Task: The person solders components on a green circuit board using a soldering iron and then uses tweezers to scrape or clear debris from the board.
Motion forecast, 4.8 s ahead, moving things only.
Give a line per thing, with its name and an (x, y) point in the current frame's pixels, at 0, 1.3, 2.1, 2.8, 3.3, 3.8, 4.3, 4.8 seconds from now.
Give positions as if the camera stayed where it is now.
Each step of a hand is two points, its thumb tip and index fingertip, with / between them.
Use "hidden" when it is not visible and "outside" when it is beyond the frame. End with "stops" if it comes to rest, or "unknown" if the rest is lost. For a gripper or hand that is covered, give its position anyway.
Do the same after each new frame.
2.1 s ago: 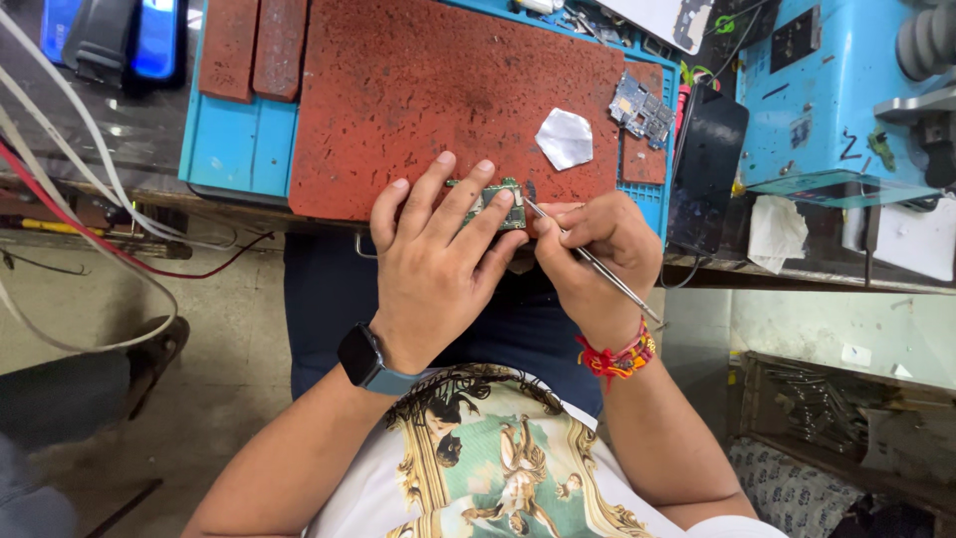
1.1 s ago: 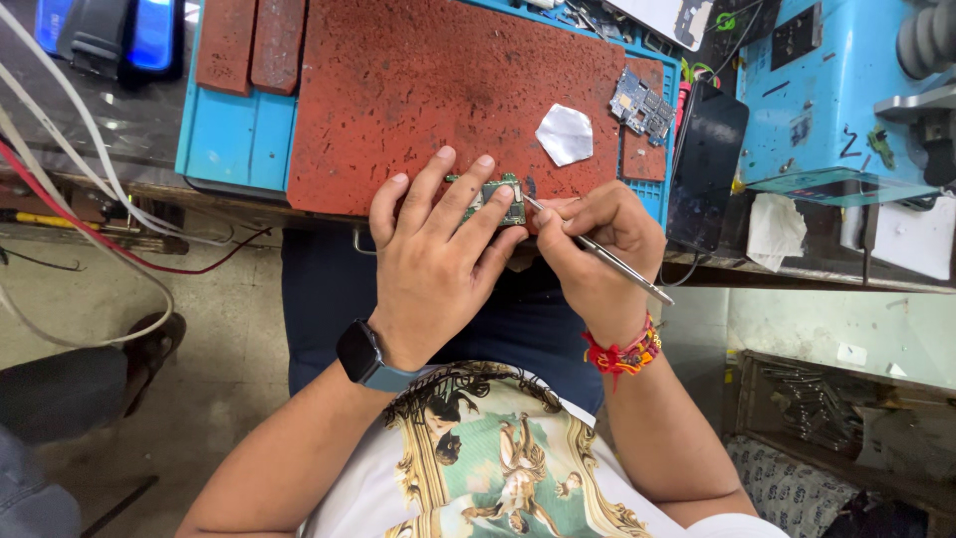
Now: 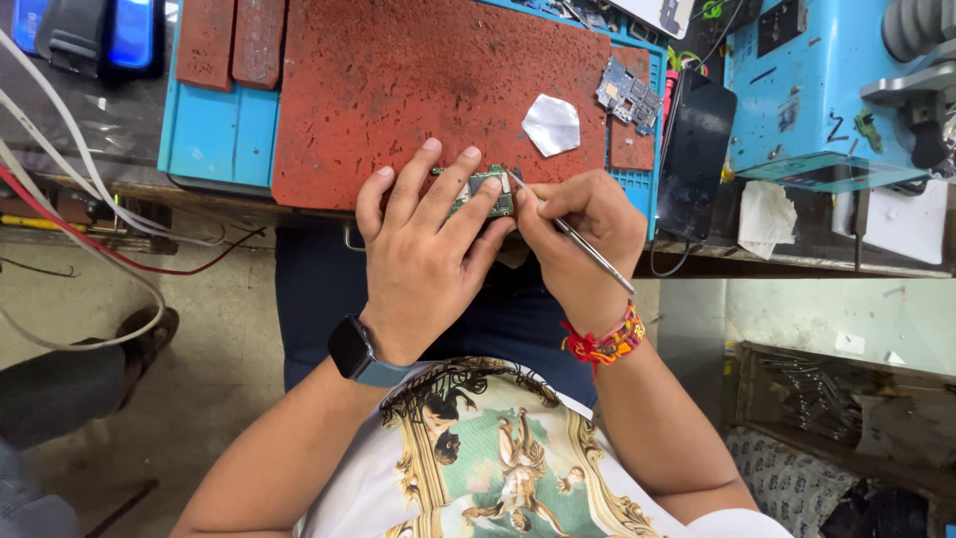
green circuit board: (475, 193) (473, 195) (484, 204) (459, 135) (485, 135) (498, 132) stops
metal tweezers: (574, 236) (587, 249) (585, 235) (611, 226) (612, 183) (606, 167) (609, 167) (609, 159)
left hand: (505, 223)/(492, 185) (478, 231)/(444, 155) (494, 253)/(459, 191) (446, 158)/(460, 85) (481, 177)/(519, 92) (465, 170)/(519, 89) (465, 172)/(522, 92) (466, 172)/(524, 105)
right hand: (525, 196)/(550, 215) (538, 212)/(565, 227) (541, 210)/(575, 197) (571, 216)/(609, 195) (581, 196)/(601, 179) (573, 179)/(602, 157) (574, 175)/(605, 155) (573, 170)/(601, 154)

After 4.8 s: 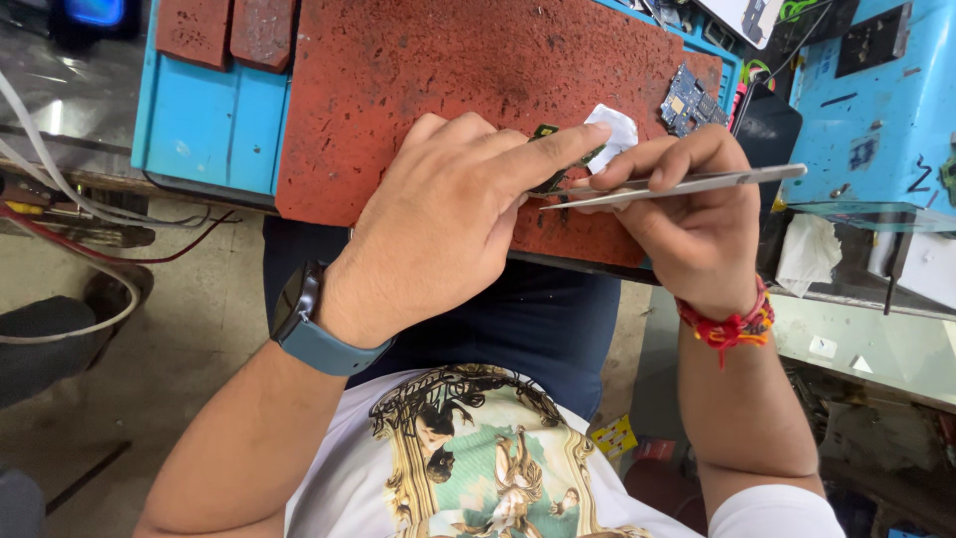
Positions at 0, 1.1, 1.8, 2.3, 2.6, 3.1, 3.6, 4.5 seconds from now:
green circuit board: (556, 157) (554, 168) (554, 184) (548, 184) (535, 173) (494, 152) (448, 215) (522, 223)
metal tweezers: (675, 188) (665, 169) (655, 214) (655, 194) (684, 204) (696, 182) (666, 231) (633, 229)
left hand: (510, 192)/(598, 125) (505, 192)/(597, 145) (498, 208)/(591, 172) (497, 210)/(599, 172) (503, 200)/(584, 131) (496, 218)/(482, 121) (451, 205)/(433, 169) (511, 237)/(503, 208)
right hand: (629, 193)/(668, 182) (618, 187)/(654, 169) (605, 213)/(646, 202) (606, 202)/(644, 188) (629, 203)/(668, 204) (623, 190)/(660, 160) (604, 218)/(627, 195) (582, 210)/(600, 194)

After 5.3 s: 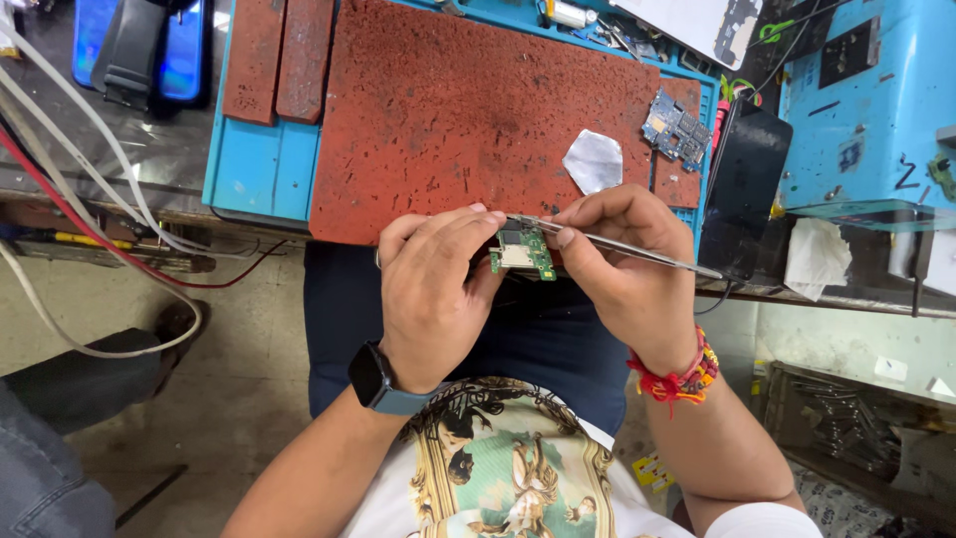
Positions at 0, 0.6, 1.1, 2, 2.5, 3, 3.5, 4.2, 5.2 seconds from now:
green circuit board: (521, 248) (524, 246) (518, 246) (506, 261) (513, 265) (511, 257) (509, 254) (506, 243) (504, 221)
metal tweezers: (615, 245) (606, 275) (587, 302) (659, 267) (658, 270) (635, 277) (580, 269) (575, 254) (659, 244)
left hand: (501, 253)/(495, 217) (496, 259)/(506, 226) (491, 252)/(503, 221) (478, 286)/(492, 244) (508, 298)/(499, 253) (530, 297)/(501, 243) (523, 293)/(490, 231) (525, 291)/(483, 224) (502, 270)/(501, 218)
right hand: (565, 233)/(576, 222) (578, 236)/(559, 230) (551, 263)/(528, 246) (685, 235)/(626, 239) (624, 253)/(623, 243) (597, 249)/(591, 249) (543, 255)/(529, 231) (550, 240)/(542, 223) (637, 215)/(634, 193)

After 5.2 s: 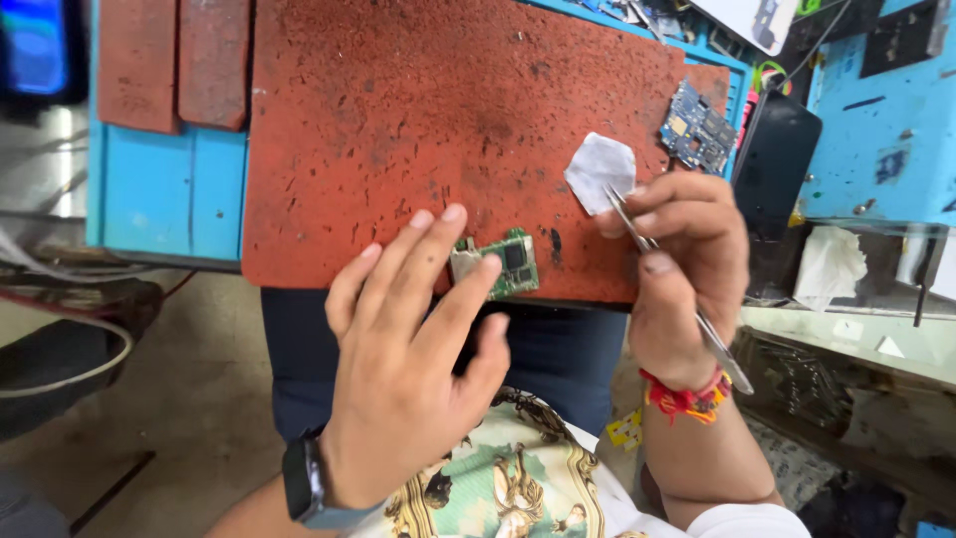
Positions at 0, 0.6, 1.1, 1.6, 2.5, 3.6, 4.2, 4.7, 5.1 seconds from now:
green circuit board: (496, 265) (515, 279) (511, 265) (537, 270) (530, 265) (521, 271) (528, 273) (524, 283) (524, 283)
metal tweezers: (680, 291) (661, 307) (683, 261) (687, 255) (683, 281) (671, 234) (681, 258) (686, 287) (683, 303)
left hand: (494, 323)/(491, 263) (524, 321)/(522, 274) (511, 304)/(508, 233) (531, 313)/(579, 234) (519, 290)/(575, 216) (530, 285)/(583, 257) (530, 294)/(565, 246) (514, 296)/(533, 261) (513, 296)/(532, 261)
right hand: (653, 253)/(651, 227) (612, 268)/(653, 272) (645, 260)/(700, 210) (658, 260)/(680, 216) (605, 282)/(648, 273) (602, 263)/(634, 248) (603, 270)/(638, 254) (611, 283)/(647, 277) (607, 292)/(645, 289)

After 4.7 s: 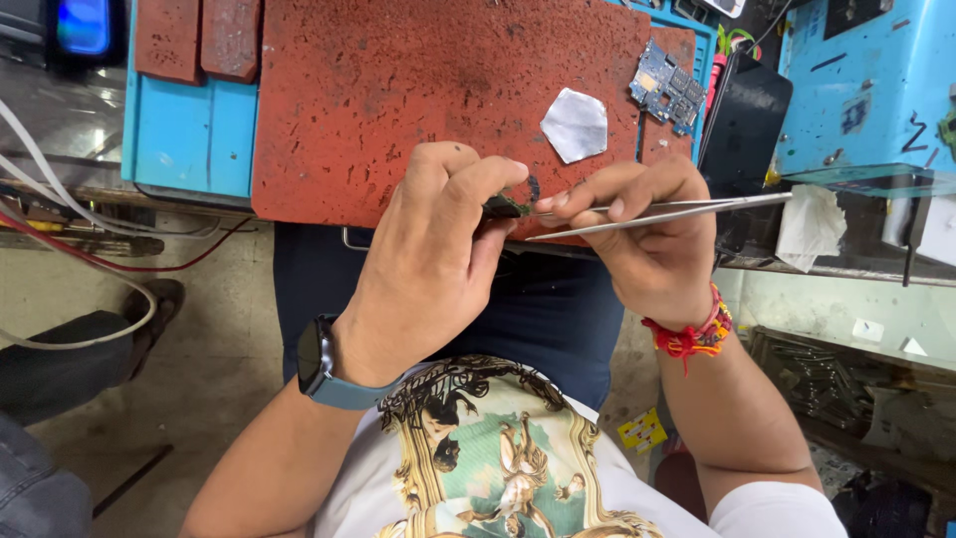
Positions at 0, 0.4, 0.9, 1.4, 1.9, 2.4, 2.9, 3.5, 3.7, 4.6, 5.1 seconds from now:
green circuit board: (503, 206) (503, 207) (505, 204) (505, 205) (507, 211) (504, 207) (505, 211) (500, 211) (499, 213) (494, 212) (473, 212)
metal tweezers: (660, 214) (657, 228) (652, 242) (656, 211) (658, 190) (659, 202) (657, 194) (655, 213) (652, 213) (653, 212) (637, 229)
left hand: (496, 229)/(508, 172) (495, 229)/(508, 173) (496, 228)/(507, 169) (497, 228)/(509, 173) (499, 230)/(513, 181) (496, 229)/(509, 177) (498, 229)/(512, 185) (497, 228)/(509, 181) (501, 227)/(509, 186) (496, 225)/(492, 185) (487, 219)/(448, 180)
right hand: (589, 216)/(622, 206) (586, 225)/(620, 216) (582, 233)/(614, 226) (584, 215)/(616, 204) (590, 206)/(620, 190) (592, 208)/(621, 198) (588, 208)/(619, 195) (584, 216)/(615, 208) (580, 221)/(613, 211) (582, 219)/(617, 207) (577, 235)/(609, 227)

